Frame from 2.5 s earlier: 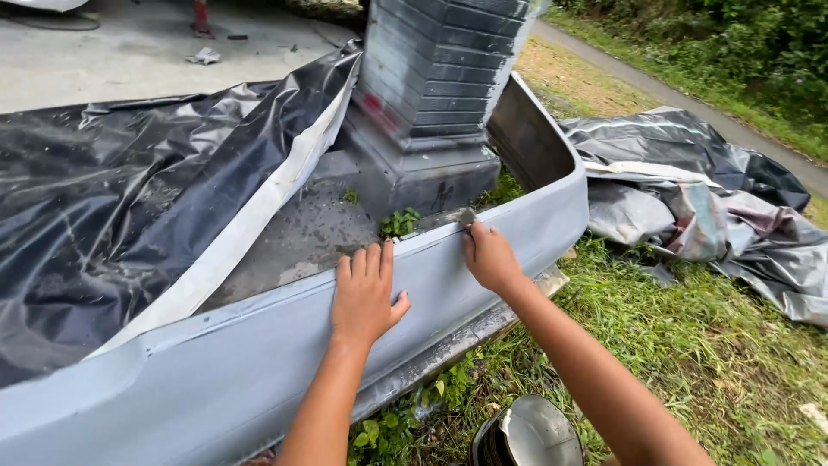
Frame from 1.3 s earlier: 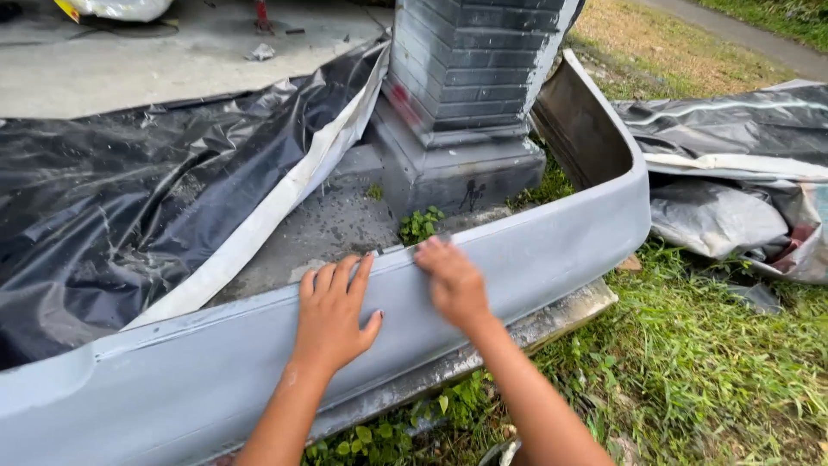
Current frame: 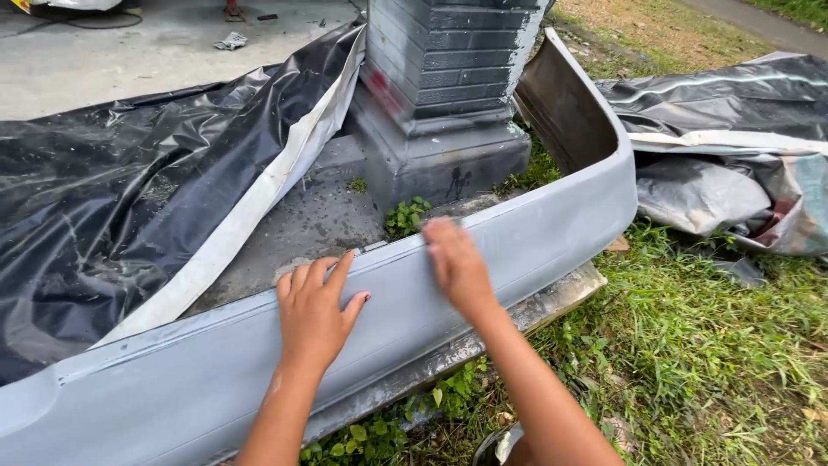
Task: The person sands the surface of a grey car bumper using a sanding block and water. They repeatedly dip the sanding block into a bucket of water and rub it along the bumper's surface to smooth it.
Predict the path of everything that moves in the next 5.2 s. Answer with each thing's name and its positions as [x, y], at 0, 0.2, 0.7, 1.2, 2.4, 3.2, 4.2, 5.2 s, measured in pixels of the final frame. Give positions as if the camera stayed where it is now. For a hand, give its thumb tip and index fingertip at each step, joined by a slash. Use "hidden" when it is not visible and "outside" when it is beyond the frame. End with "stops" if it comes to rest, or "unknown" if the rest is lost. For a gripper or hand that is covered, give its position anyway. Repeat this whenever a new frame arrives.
small dark sanding block: [440, 228] [415, 245] [466, 227] [480, 218] [495, 224] [484, 213] [431, 244] [421, 248]
left hand: [363, 294]/[348, 256] [363, 292]/[348, 254] [363, 292]/[348, 255] [363, 293]/[347, 255] [362, 290]/[346, 255] [363, 292]/[349, 255] [368, 288]/[348, 255] [268, 327]/[224, 295]
right hand: [431, 246]/[422, 228] [397, 273]/[392, 248] [444, 237]/[446, 218] [457, 224]/[460, 208] [465, 224]/[475, 207] [470, 218]/[466, 205] [407, 255]/[407, 239] [400, 260]/[400, 243]

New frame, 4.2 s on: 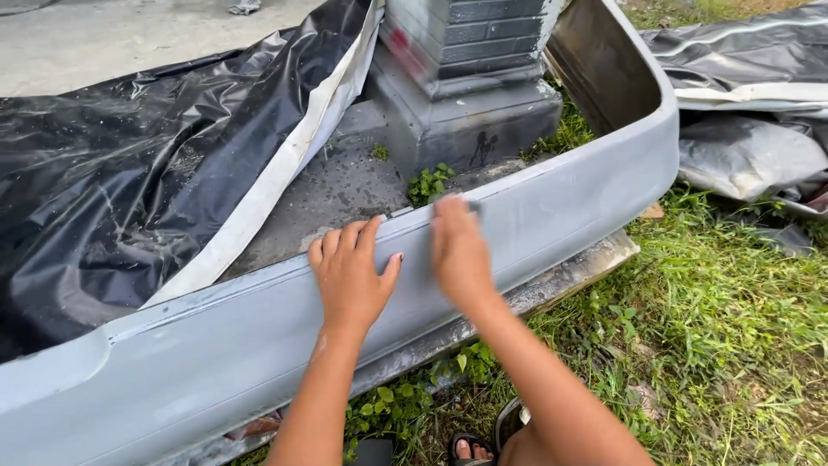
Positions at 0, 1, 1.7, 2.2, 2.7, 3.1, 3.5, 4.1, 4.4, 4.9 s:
small dark sanding block: [461, 210] [450, 214] [467, 201] [459, 216] [398, 231] [393, 231] [417, 224] [398, 226] [467, 204] [341, 243]
left hand: [397, 255]/[377, 221] [301, 291]/[258, 260] [283, 298]/[261, 264] [281, 297]/[261, 264] [288, 295]/[264, 262] [286, 293]/[265, 263] [286, 291]/[264, 262] [286, 292]/[262, 262] [290, 286]/[267, 259] [181, 329]/[116, 309]
right hand: [437, 221]/[436, 205] [429, 226]/[429, 209] [449, 208]/[454, 195] [430, 221]/[435, 205] [372, 256]/[371, 235] [366, 256]/[365, 236] [387, 241]/[390, 226] [375, 249]/[374, 229] [440, 211]/[444, 193] [318, 271]/[320, 251]

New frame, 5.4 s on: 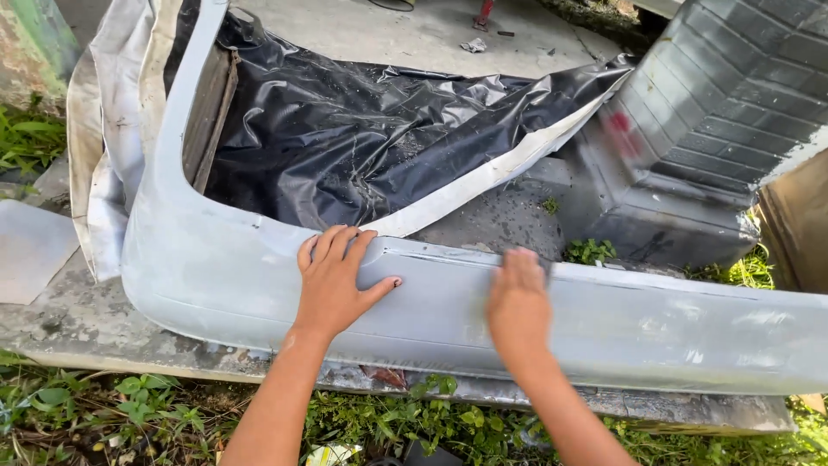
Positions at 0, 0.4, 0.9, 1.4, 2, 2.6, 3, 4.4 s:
small dark sanding block: [528, 265] [561, 268] [509, 265] [419, 255] [406, 245] [403, 239] [467, 250] [404, 230]
left hand: [396, 279]/[373, 236] [393, 280]/[371, 235] [394, 283]/[369, 236] [391, 284]/[367, 237] [384, 284]/[366, 235] [380, 281]/[365, 233] [385, 280]/[365, 233] [381, 280]/[345, 215]
right hand: [498, 272]/[507, 255] [544, 278]/[548, 261] [496, 277]/[496, 262] [388, 272]/[397, 249] [378, 260]/[384, 239] [376, 249]/[382, 232] [445, 258]/[448, 243] [392, 250]/[386, 233]

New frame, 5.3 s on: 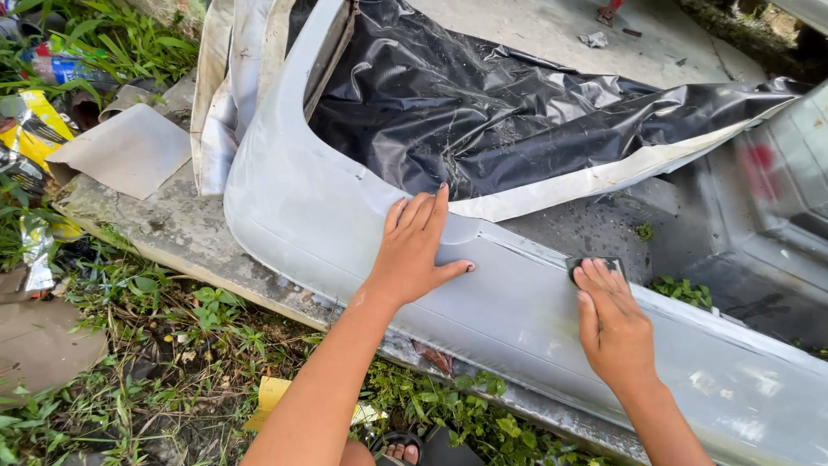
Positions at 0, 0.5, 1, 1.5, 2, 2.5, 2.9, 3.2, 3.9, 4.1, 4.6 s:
small dark sanding block: [596, 271] [569, 256] [515, 228] [505, 218] [560, 243] [461, 222] [479, 241] [423, 218] [449, 226] [452, 212] [489, 216]
left hand: [473, 264]/[446, 189] [468, 264]/[445, 189] [467, 265]/[447, 187] [469, 262]/[445, 185] [470, 264]/[444, 186] [434, 256]/[451, 197] [463, 234]/[481, 218] [402, 232]/[414, 209] [459, 257]/[465, 224] [474, 226]/[472, 197] [501, 241]/[503, 206]
right hand: [585, 297]/[578, 274] [554, 281]/[544, 262] [505, 248]/[499, 230] [488, 232]/[484, 216] [542, 262]/[534, 245] [425, 263]/[416, 234] [495, 251]/[484, 247] [555, 185]/[549, 188] [528, 202]/[529, 218] [524, 203]/[528, 223] [532, 203]/[533, 221]

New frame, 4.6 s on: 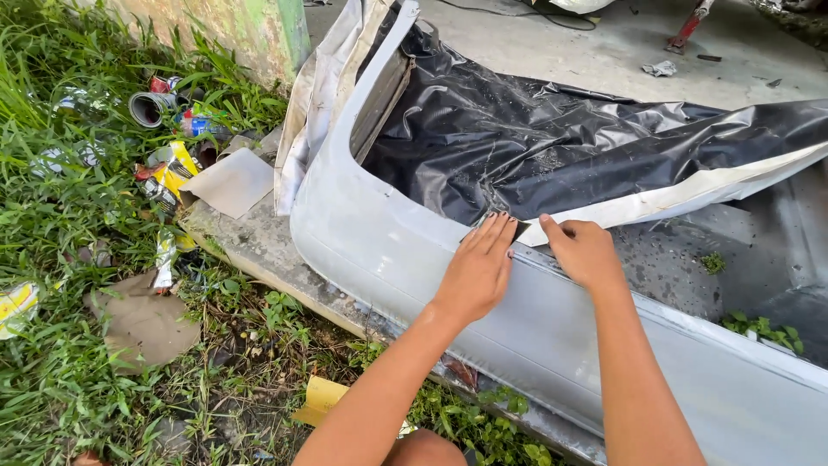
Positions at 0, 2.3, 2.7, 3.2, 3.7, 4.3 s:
small dark sanding block: [499, 230] [476, 224] [461, 214] [428, 211] [423, 205] [471, 232]
left hand: [509, 252]/[514, 222] [483, 248]/[491, 223] [471, 236]/[476, 214] [439, 237]/[445, 212] [433, 233]/[434, 205] [475, 253]/[477, 223]
right hand: [545, 220]/[552, 240] outside [703, 287]/[702, 285] [617, 275]/[627, 275] [446, 170]/[444, 165] [541, 201]/[543, 232]

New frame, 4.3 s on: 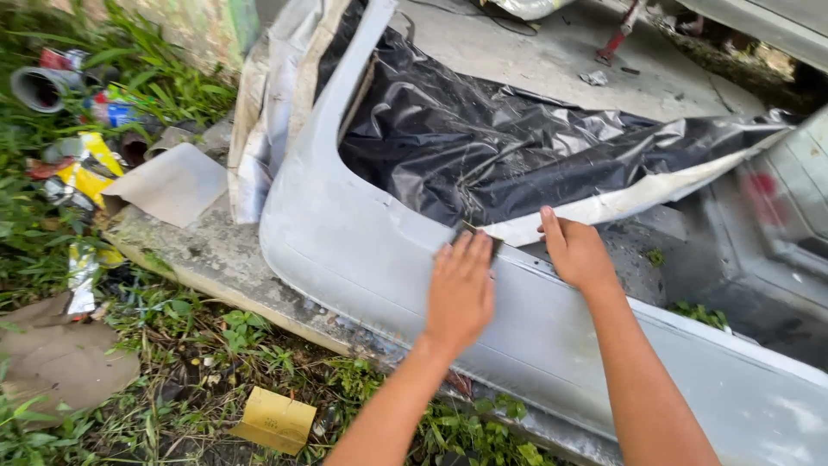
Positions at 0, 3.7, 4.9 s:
right hand: [545, 210]/[539, 240] [676, 405]/[685, 447] [512, 201]/[513, 234]

